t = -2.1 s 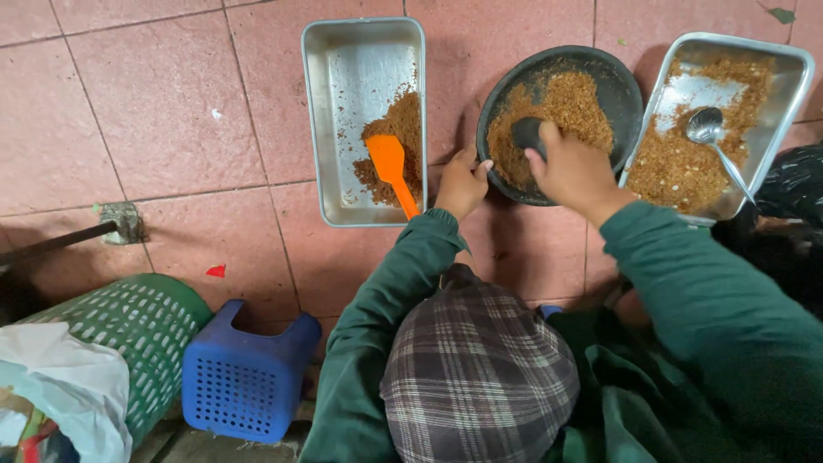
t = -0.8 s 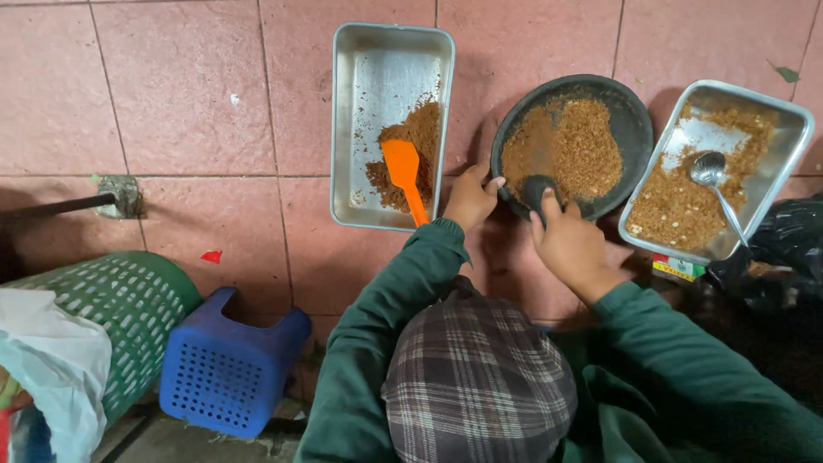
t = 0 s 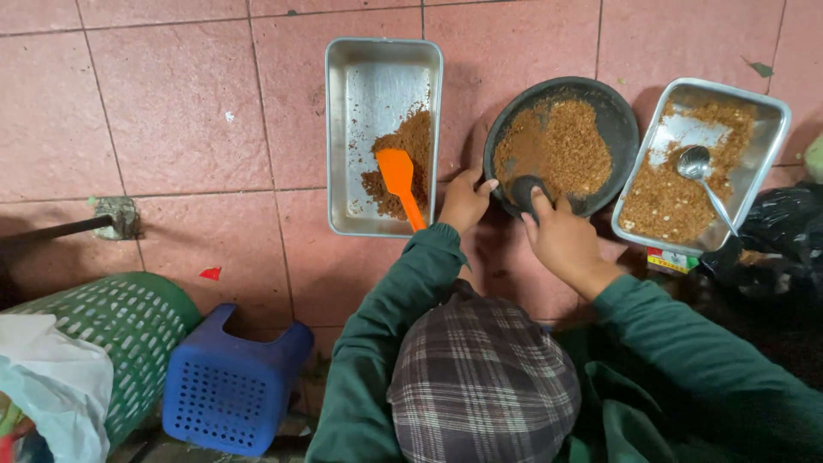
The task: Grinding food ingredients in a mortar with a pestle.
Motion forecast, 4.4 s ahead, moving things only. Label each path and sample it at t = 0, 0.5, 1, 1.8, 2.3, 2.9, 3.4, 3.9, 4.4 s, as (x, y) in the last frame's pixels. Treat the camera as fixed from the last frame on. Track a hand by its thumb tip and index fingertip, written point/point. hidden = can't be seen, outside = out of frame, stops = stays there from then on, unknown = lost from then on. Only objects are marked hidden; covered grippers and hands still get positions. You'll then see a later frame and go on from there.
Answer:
dark stone pestle: (529, 193) (522, 159) (524, 151) (527, 171) (539, 158) (558, 138) (532, 173) (537, 156) (536, 163)
left hand: (495, 181)/(491, 165) (498, 180)/(490, 161) (495, 180)/(487, 164) (495, 185)/(485, 166) (500, 189)/(482, 167) (500, 189)/(482, 168) (501, 193)/(481, 147) stops
right hand: (525, 220)/(537, 190) (519, 182)/(529, 157) (525, 176)/(538, 146) (523, 203)/(526, 173) (538, 177)/(553, 147) (566, 133)/(577, 123) (528, 197)/(541, 166) (537, 179)/(551, 154) (528, 193)/(540, 165)

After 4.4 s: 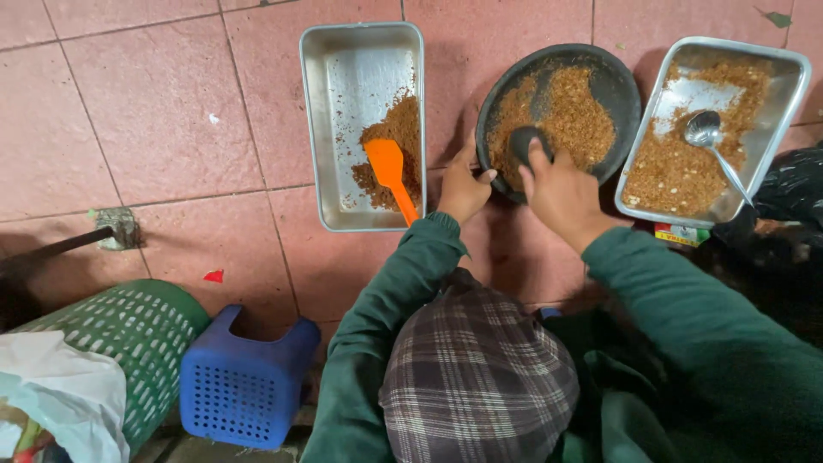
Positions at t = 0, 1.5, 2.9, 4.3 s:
dark stone pestle: (529, 144) (526, 122) (522, 159) (520, 140)
left hand: (494, 173)/(473, 127) (495, 171)/(474, 126) (494, 174)/(476, 129) (482, 159)/(478, 129)
right hand: (522, 177)/(533, 146) (528, 134)/(542, 111) (517, 187)/(529, 156) (520, 173)/(522, 142)

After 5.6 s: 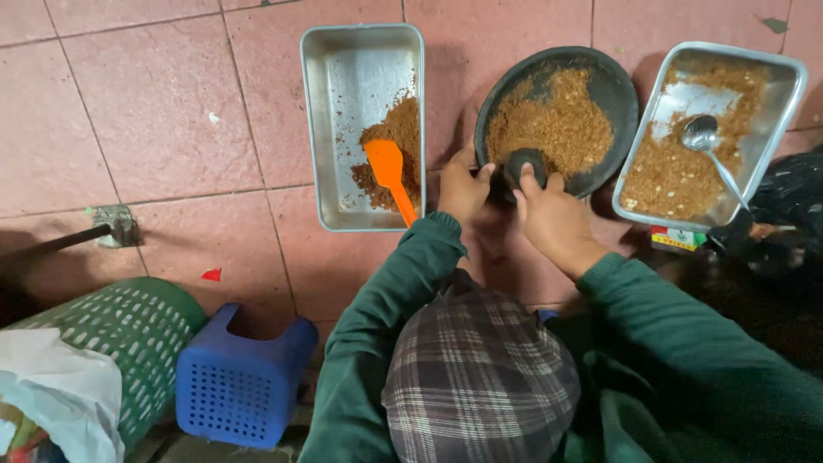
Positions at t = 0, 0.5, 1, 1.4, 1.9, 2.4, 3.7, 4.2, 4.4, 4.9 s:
dark stone pestle: (522, 167) (528, 168) (533, 127) (526, 157) (509, 135) (524, 170) (520, 168) (521, 142) (526, 138) (518, 126)
left hand: (491, 166)/(479, 132) (496, 167)/(480, 133) (495, 168)/(480, 132) (494, 165)/(478, 130) (492, 165)/(478, 132) (493, 165)/(478, 131) (491, 162)/(485, 140) (492, 161)/(486, 148) (491, 163)/(484, 145) (491, 167)/(481, 152)
right hand: (518, 199)/(527, 166) (524, 200)/(528, 168) (528, 151)/(542, 122) (521, 177)/(531, 147) (512, 151)/(520, 125) (520, 202)/(527, 168) (521, 194)/(530, 158) (519, 167)/(534, 138) (527, 155)/(543, 127) (519, 145)/(531, 118)

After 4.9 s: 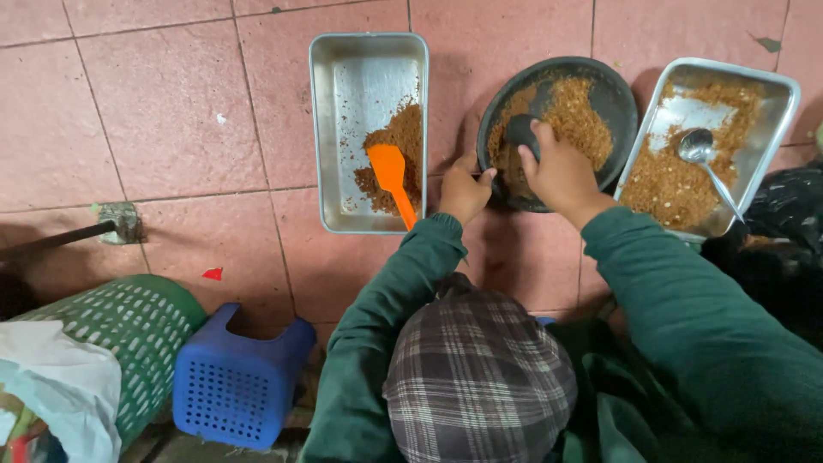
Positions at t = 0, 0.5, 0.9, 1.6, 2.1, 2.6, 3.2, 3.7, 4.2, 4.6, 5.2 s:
dark stone pestle: (522, 131) (537, 122) (546, 115) (559, 186) (528, 166) (524, 171) (532, 125) (529, 134) (531, 133) (530, 122) (537, 116)
right hand: (523, 150)/(536, 124) (538, 141)/(552, 121) (549, 112)/(563, 95) (566, 211)/(570, 183) (523, 191)/(534, 165) (516, 194)/(531, 165) (535, 134)/(549, 111) (529, 149)/(546, 127) (532, 147)/(545, 123) (533, 125)/(546, 109) (538, 114)/(550, 95)

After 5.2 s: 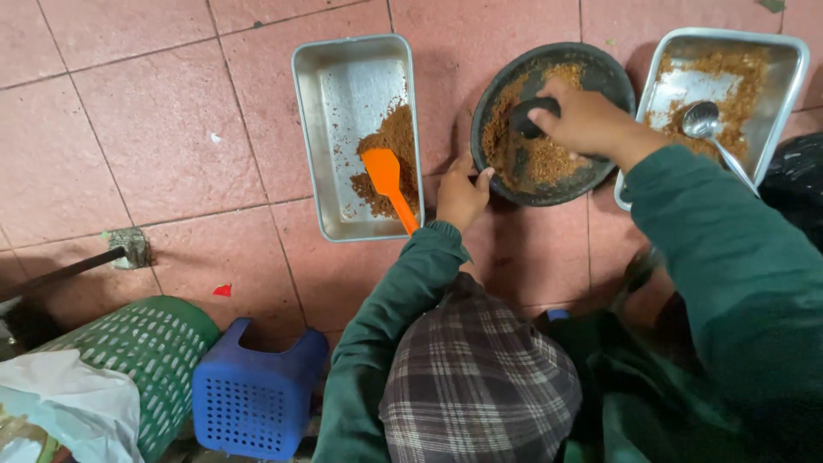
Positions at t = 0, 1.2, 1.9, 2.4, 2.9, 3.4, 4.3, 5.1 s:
dark stone pestle: (532, 116) (526, 154) (541, 131) (524, 168) (511, 127) (516, 174) (521, 168) (529, 174)
right hand: (532, 114)/(545, 93) (520, 187)/(531, 158) (545, 132)/(554, 122) (526, 182)/(538, 157) (511, 143)/(527, 122) (516, 206)/(518, 175) (515, 197)/(524, 166) (530, 194)/(543, 166)

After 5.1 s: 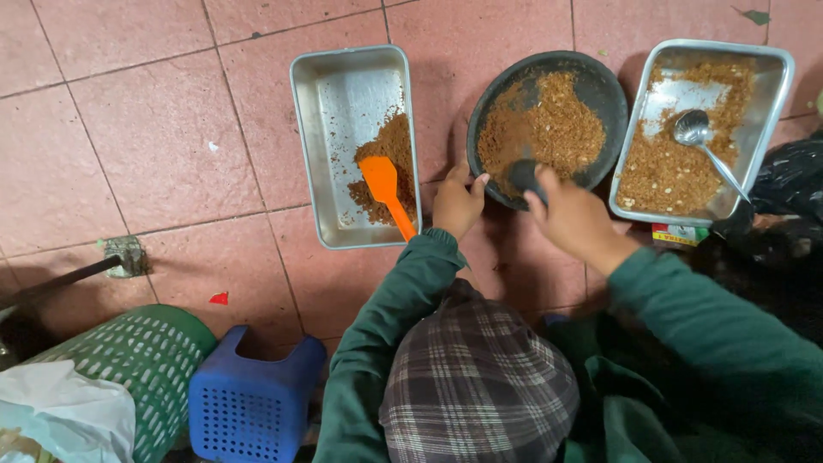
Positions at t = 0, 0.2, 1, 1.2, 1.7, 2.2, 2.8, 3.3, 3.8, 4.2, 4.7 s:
dark stone pestle: (526, 177) (516, 135) (546, 177) (524, 142) (528, 123) (521, 131) (559, 175) (521, 185) (511, 161) (512, 181) (519, 175)
right hand: (527, 197)/(539, 169) (516, 154)/(529, 130) (550, 197)/(562, 165) (524, 162)/(539, 143) (531, 119)/(543, 105) (526, 141)/(540, 117) (557, 188)/(568, 165) (517, 204)/(531, 175) (507, 191)/(515, 156) (514, 205)/(521, 176) (517, 200)/(526, 169)

